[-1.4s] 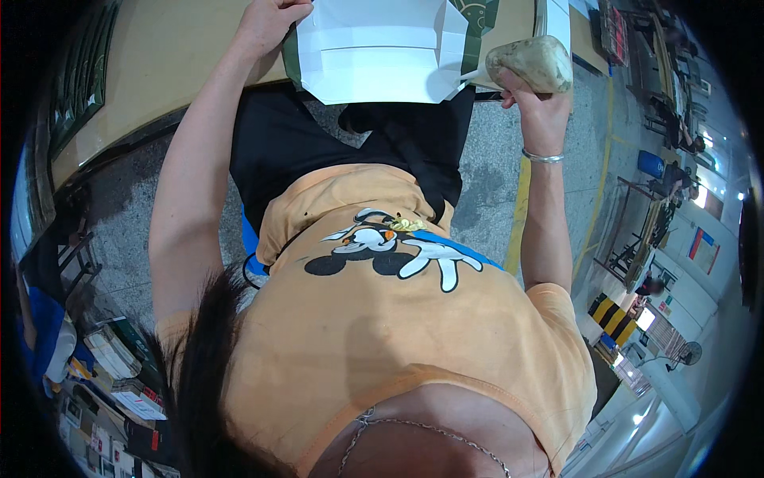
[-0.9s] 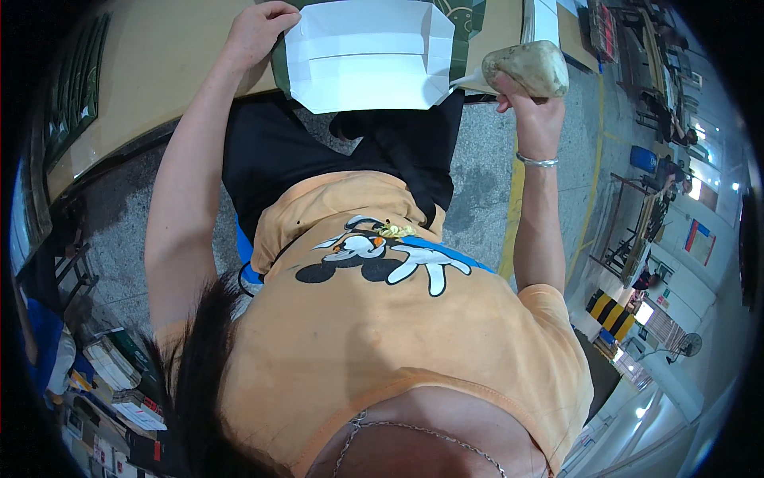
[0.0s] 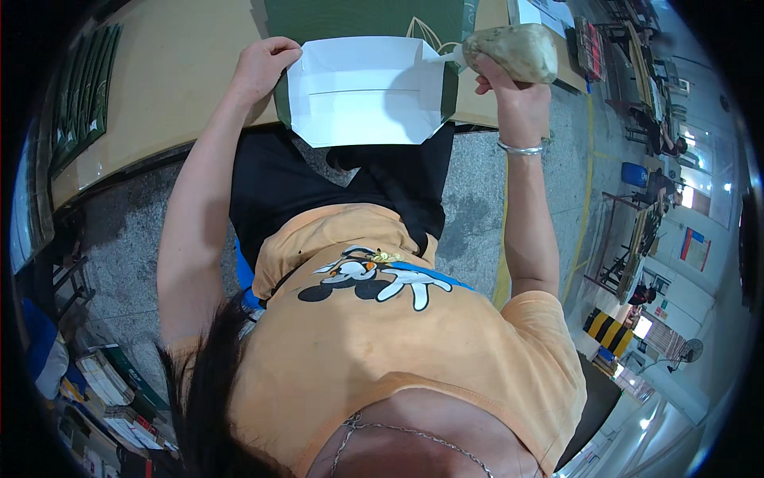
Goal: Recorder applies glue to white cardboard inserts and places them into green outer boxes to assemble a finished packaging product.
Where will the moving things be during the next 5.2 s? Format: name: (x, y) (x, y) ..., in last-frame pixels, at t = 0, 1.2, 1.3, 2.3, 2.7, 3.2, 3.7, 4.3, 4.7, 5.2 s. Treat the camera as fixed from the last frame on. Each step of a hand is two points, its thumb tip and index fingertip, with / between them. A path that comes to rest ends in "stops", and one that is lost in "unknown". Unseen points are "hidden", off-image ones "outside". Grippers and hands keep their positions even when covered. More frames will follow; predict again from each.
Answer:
glue squeeze bottle: (509, 54) (506, 87) (498, 88) stops
green paper bag: (368, 48) (362, 50) (369, 53) (361, 75) (367, 70) (354, 39) (181, 10) (121, 54) (109, 70) (109, 70)
green paper bag: hidden hidden hidden hidden hidden (348, 38) (348, 38) (348, 38) (348, 38) (339, 77)
left hand: (296, 52)/(298, 52) (291, 56)/(300, 66) (305, 79)/(304, 81) (300, 155)/(308, 123) (316, 129)/(312, 118) (321, 123)/(314, 107) (129, 92)/(110, 70) (98, 93)/(90, 75) (114, 87)/(105, 75) (272, 125)/(239, 108)
right hand: (481, 61)/(488, 56) (499, 82)/(503, 98) (499, 84)/(508, 92) (420, 158)/(412, 113) (403, 121)/(428, 98) (423, 96)/(463, 83) (250, 5)/outside (136, 77)/(165, 33) (138, 75)/(150, 51) (497, 35)/(495, 38)

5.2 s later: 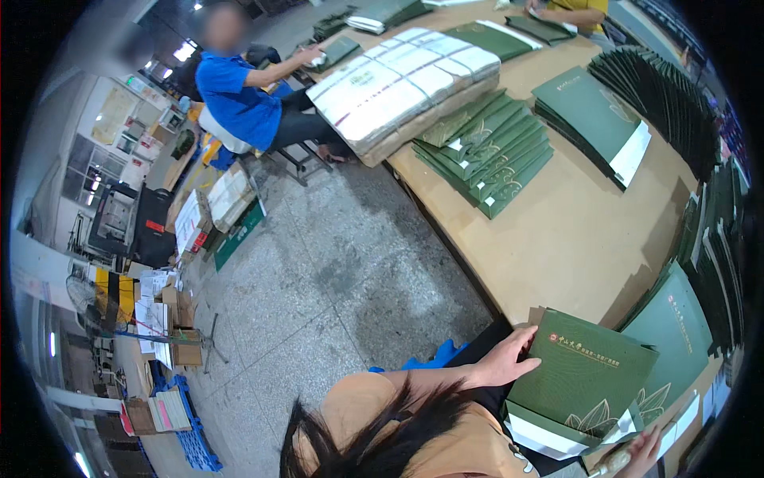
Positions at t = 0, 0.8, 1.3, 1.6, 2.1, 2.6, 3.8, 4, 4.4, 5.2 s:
glue squeeze bottle: (614, 462) (614, 462) (614, 462) (614, 462) (614, 462) (625, 453) (605, 400) (611, 399) (610, 407) (580, 413)
green paper bag: (581, 382) (613, 370) (611, 367) (608, 377) (597, 393) (606, 383) (622, 380) (625, 378) (627, 374) (618, 382)
left hand: (534, 362)/(534, 327) (602, 339)/(608, 315) (563, 364)/(583, 356) (554, 376)/(575, 365) (567, 356)/(574, 347) (571, 350)/(577, 345) (576, 355)/(581, 352) (576, 357)/(582, 353) (577, 355)/(582, 351) (580, 353)/(586, 349)
right hand: (654, 429)/(653, 426) (606, 418)/(610, 428) (604, 413)/(606, 427) (605, 419)/(608, 428) (622, 463)/(617, 470) (621, 447)/(620, 452) (585, 393)/(601, 386) (591, 391)/(608, 385) (592, 397)/(605, 391) (559, 410)/(572, 404)

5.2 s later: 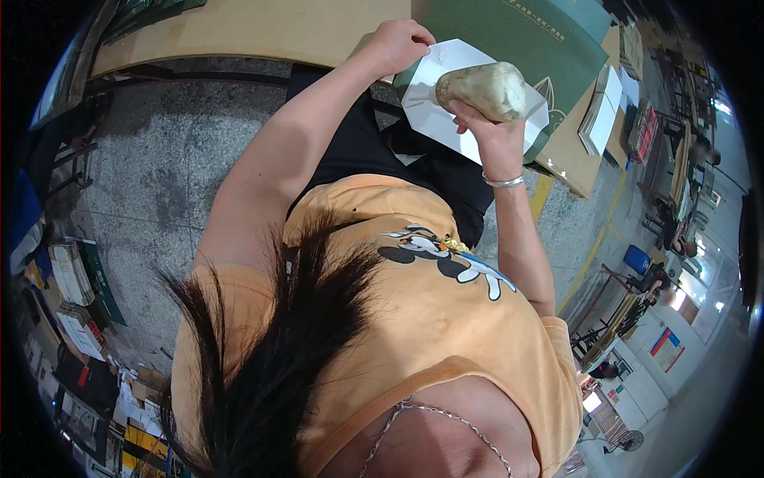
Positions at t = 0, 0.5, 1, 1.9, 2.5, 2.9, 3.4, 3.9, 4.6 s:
glue squeeze bottle: (481, 91) (471, 91) (475, 107) (515, 143) (542, 168) (554, 175) (571, 176) (597, 164) (598, 136)
green paper bag: (501, 62) (503, 66) (499, 70) (493, 79) (484, 83) (482, 83) (479, 82) (483, 70) (487, 66)
left hand: (427, 49)/(431, 43) (427, 50)/(431, 43) (427, 47)/(427, 43) (422, 45)/(422, 41) stops
right hand: (450, 107)/(460, 95) (442, 108)/(455, 93) (446, 125)/(460, 104) (488, 152)/(498, 142) (517, 173)/(525, 165) (531, 177)/(537, 172) (551, 173)/(556, 171) (577, 156)/(580, 156) (572, 128)/(578, 128)

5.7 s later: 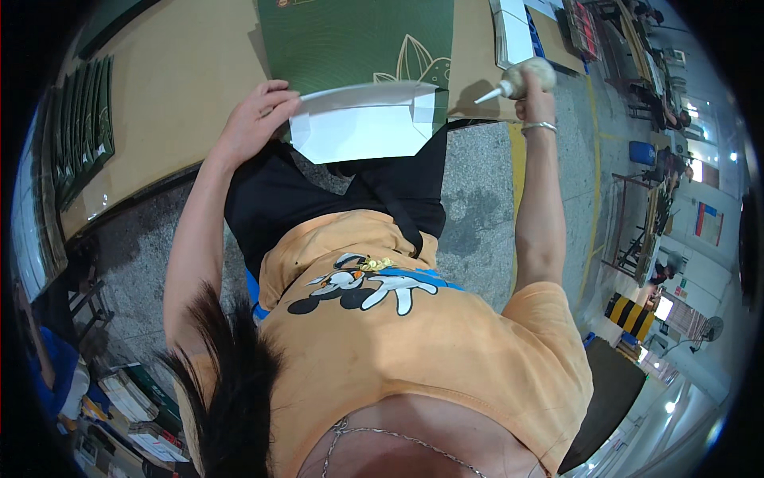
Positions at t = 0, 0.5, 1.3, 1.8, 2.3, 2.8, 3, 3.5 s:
glue squeeze bottle: (525, 79) (502, 79) stops
green paper bag: (361, 62) (363, 68) (358, 60) (349, 53) (357, 51) (315, 37) (229, 33) (105, 81)
left hand: (288, 107)/(294, 95) (295, 114)/(297, 101) (296, 119)/(304, 107) (305, 154)/(307, 127) (323, 116)/(314, 105) (305, 122)/(305, 109) (186, 96)/(169, 75) (105, 123)/(104, 118)
right hand: (525, 65)/(522, 85) (425, 97)/(431, 89) (428, 122)/(414, 105) (431, 153)/(416, 117) (411, 110)/(424, 94) (410, 85)/(426, 58) (327, 46)/(352, 16) (180, 61)/outside

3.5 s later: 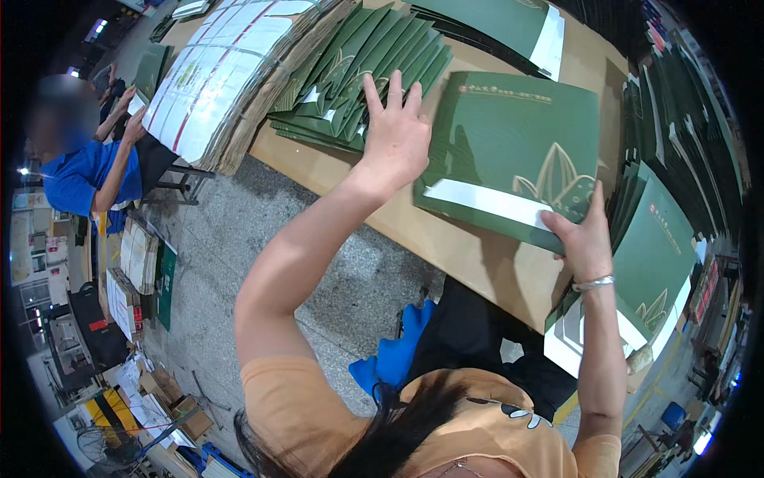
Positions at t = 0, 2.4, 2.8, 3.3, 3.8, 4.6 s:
glue squeeze bottle: (639, 361) (639, 361) (629, 363) (633, 348) (627, 348) (624, 353)
green paper bag: (511, 155) (480, 156) (480, 156) (480, 156) (480, 156) (418, 120)
green paper bag: (651, 257) (643, 283) (633, 269) (632, 273) (633, 287) (632, 280)
left hand: (417, 134)/(414, 124) (590, 292)/(610, 276) (578, 271)/(581, 264) (581, 271)/(580, 263) (580, 283)/(592, 263) (387, 158)/(365, 147)
right hand: (547, 215)/(592, 184) (620, 326)/(628, 316) (653, 335)/(655, 329) (628, 344)/(621, 347) (635, 338)/(627, 341) (633, 343)/(628, 342)

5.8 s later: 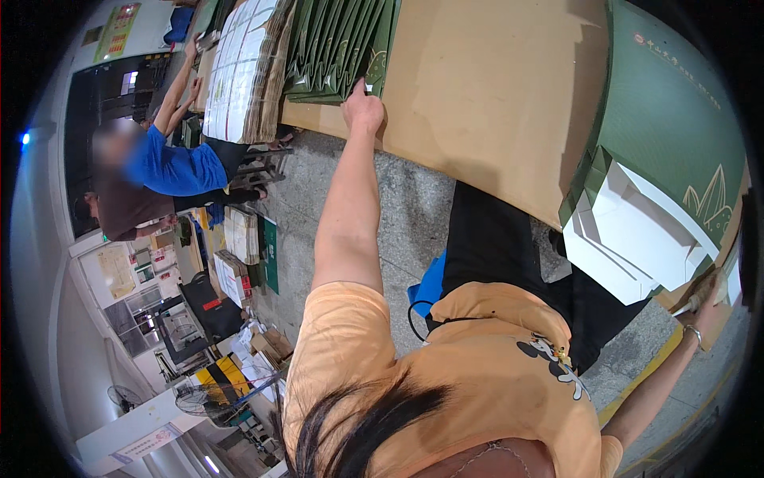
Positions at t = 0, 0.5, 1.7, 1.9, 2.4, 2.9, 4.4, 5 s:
glue squeeze bottle: (709, 290) (710, 291) (708, 297) (716, 313) (724, 309) (683, 198) (677, 196) (651, 214)
left hand: (368, 97)/(362, 79) (373, 99)/(369, 79) (551, 172)/(556, 160) (550, 176)/(565, 144) (603, 130)/(605, 121) stops
right hand: (716, 280)/(712, 278) (718, 276)/(712, 280) (720, 268)/(708, 264) (735, 315)/(726, 295) (734, 307)/(739, 275) (654, 173)/(698, 163) (664, 170)/(698, 165) (639, 199)/(668, 185)

